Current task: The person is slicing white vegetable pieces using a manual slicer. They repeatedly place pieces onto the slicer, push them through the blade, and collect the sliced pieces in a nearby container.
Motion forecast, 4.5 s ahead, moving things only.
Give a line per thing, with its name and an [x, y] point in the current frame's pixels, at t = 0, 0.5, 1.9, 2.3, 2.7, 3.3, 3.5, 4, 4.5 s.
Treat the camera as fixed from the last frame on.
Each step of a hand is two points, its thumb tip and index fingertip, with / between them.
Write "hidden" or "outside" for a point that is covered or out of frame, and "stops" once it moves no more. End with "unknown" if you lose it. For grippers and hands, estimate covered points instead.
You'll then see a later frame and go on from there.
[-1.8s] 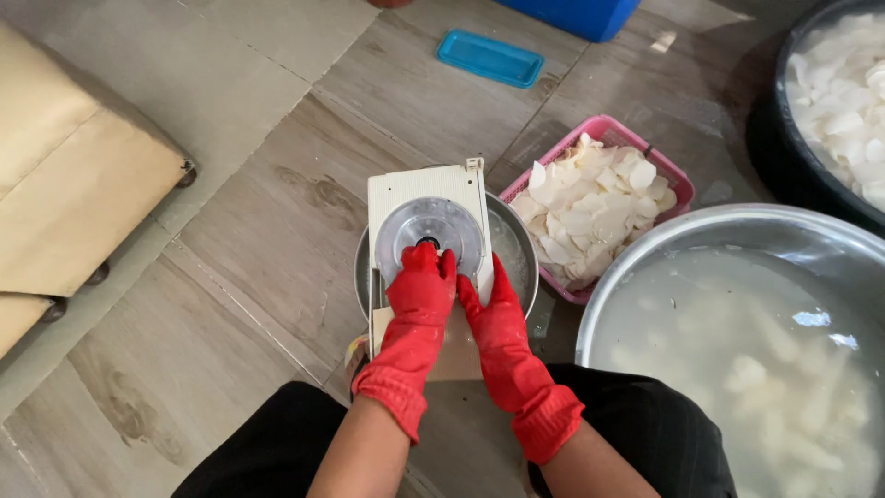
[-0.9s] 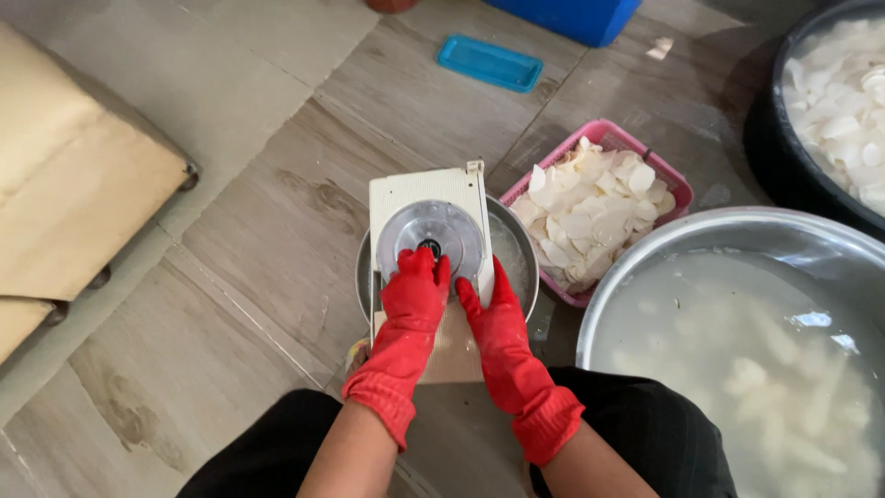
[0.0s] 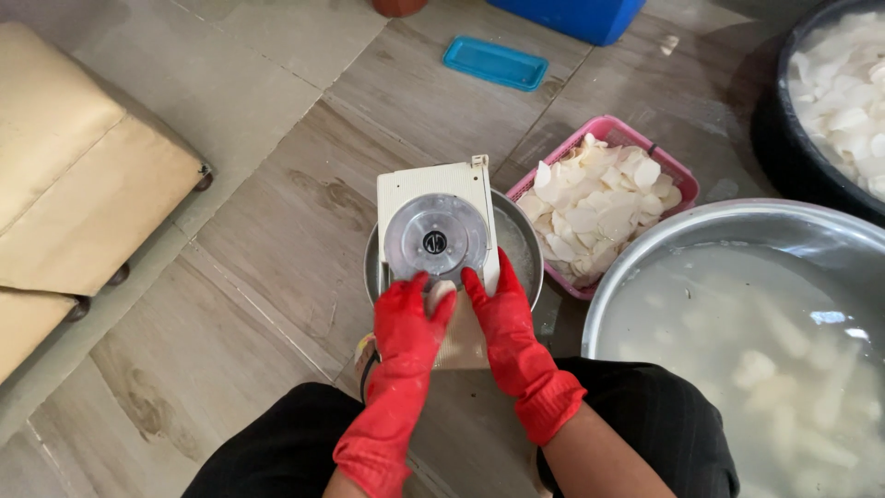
small peeled white vegetable piece: [440, 295] [446, 300] [444, 305] [439, 304] [462, 341] [453, 311] [460, 319] hidden hidden
left hand: [451, 295]/[427, 273] [449, 312]/[437, 294] [443, 317]/[434, 306] [429, 317]/[431, 303] [420, 313]/[413, 287] [446, 277]/[436, 246] [462, 289]/[444, 260] [457, 294]/[448, 264] [455, 281]/[452, 252]

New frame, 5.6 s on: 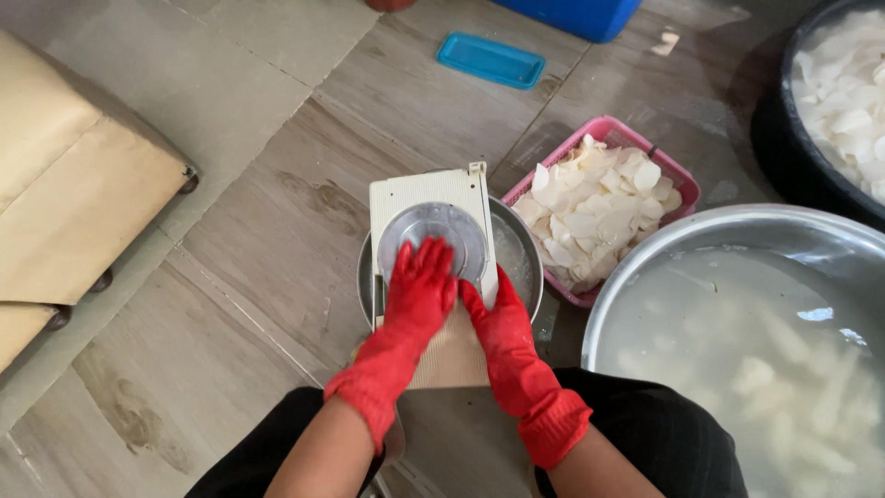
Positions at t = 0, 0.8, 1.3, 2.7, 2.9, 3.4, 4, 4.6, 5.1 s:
left hand: [458, 278]/[454, 246] [457, 311]/[451, 278] [452, 275]/[445, 243] [442, 252]/[428, 224] [461, 317]/[451, 283] [456, 291]/[445, 260] [443, 255]/[429, 226] [421, 251]/[422, 221] [464, 323]/[453, 280]

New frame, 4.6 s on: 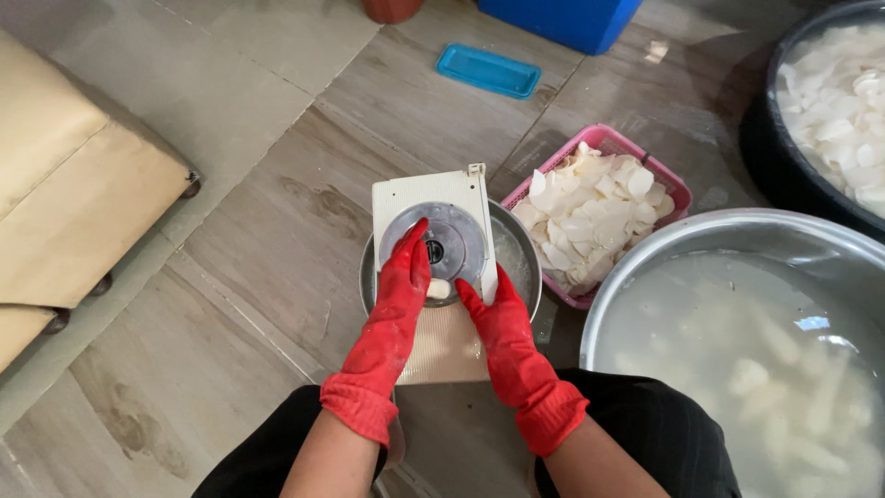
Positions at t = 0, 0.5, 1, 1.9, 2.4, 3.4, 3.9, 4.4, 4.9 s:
small peeled white vegetable piece: [437, 288] hidden hidden [446, 275] [452, 272] hidden hidden hidden hidden
left hand: [422, 252]/[423, 223] [464, 321]/[454, 279] [450, 283]/[434, 247] [436, 285]/[437, 269] [454, 267]/[448, 257] [470, 318]/[445, 278] [446, 263]/[431, 226] [445, 267]/[427, 234] [451, 287]/[433, 248]

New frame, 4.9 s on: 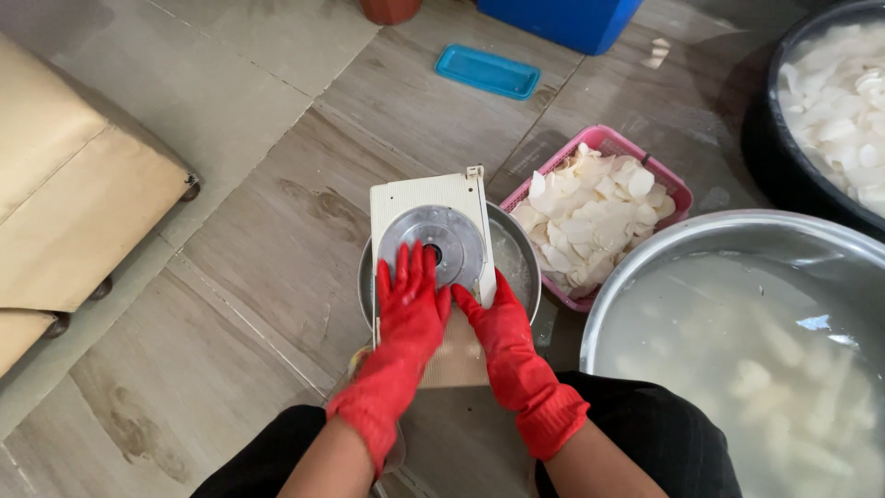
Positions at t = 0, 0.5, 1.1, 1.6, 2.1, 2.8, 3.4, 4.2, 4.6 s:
long peeled white vegetable piece: hidden hidden hidden hidden hidden hidden [670, 331] [460, 303] [433, 325]
left hand: [448, 290]/[431, 250] [440, 260]/[420, 227] [430, 379]/[469, 367] [541, 336]/[559, 310] [498, 292]/[487, 254] [493, 291]/[482, 255] [497, 290]/[488, 253] [482, 323]/[451, 272] [444, 339]/[421, 299]
right hand: [450, 282]/[489, 266] [450, 281]/[488, 266] [621, 202]/[634, 158] [752, 434]/[789, 452] [799, 437]/[873, 474] [683, 365]/[716, 354] [685, 331]/[670, 318] [459, 267]/[461, 273] [474, 292]/[475, 276]

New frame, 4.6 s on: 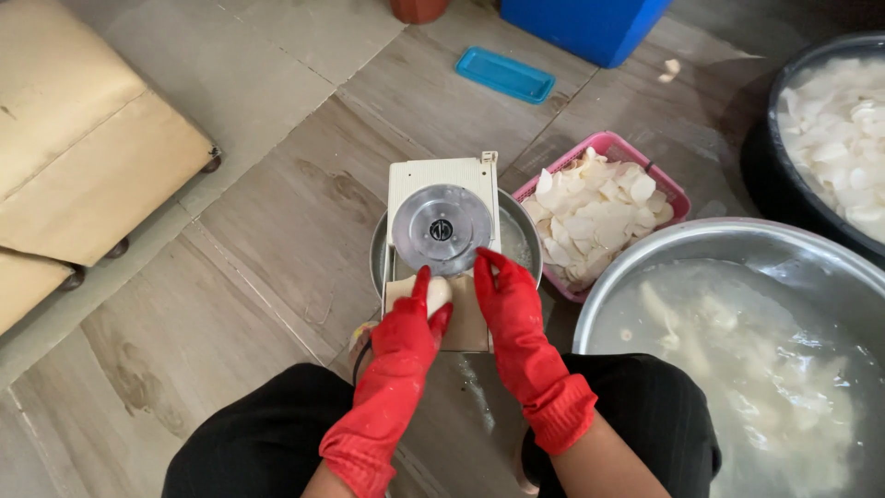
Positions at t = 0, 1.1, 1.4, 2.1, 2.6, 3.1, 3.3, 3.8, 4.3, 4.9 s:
long peeled white vegetable piece: [437, 295] [449, 275] [444, 305] [448, 285] [444, 311] [444, 288] [448, 260] [447, 291] [445, 312] [446, 266]
left hand: [447, 308]/[428, 271] [456, 290]/[438, 253] [454, 317]/[432, 285] [455, 300]/[435, 263] [453, 326]/[432, 294] [451, 308]/[434, 266] [454, 276]/[434, 238] [455, 307]/[436, 277] [453, 328]/[432, 295] [455, 272]/[439, 248]
right hand: [479, 263]/[480, 251] [477, 251]/[510, 226] stops

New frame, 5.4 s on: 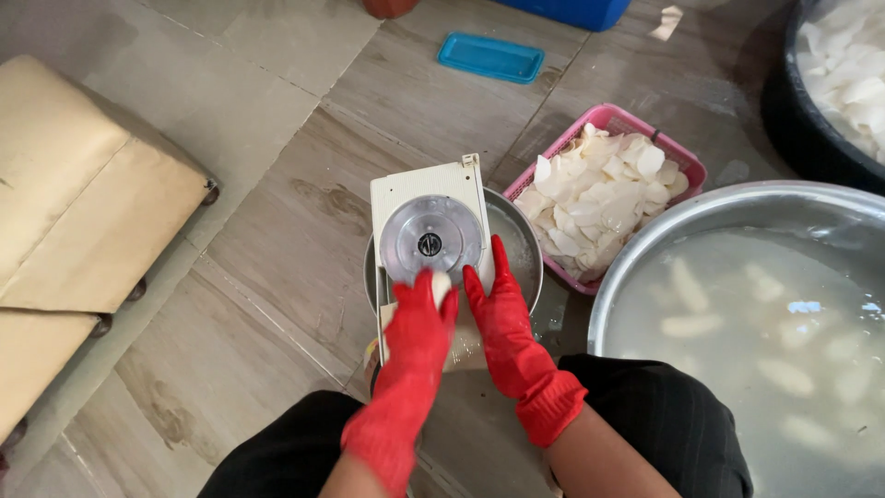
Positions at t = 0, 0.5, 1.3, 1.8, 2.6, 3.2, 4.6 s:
long peeled white vegetable piece: [440, 288] [440, 318] [436, 271] [436, 293] [438, 264] [439, 323] [439, 324]
left hand: [452, 289]/[431, 274] [452, 318]/[430, 303] [451, 274]/[434, 262] [451, 298]/[427, 281] [455, 269]/[426, 257] [457, 326]/[434, 315] [454, 324]/[433, 321]

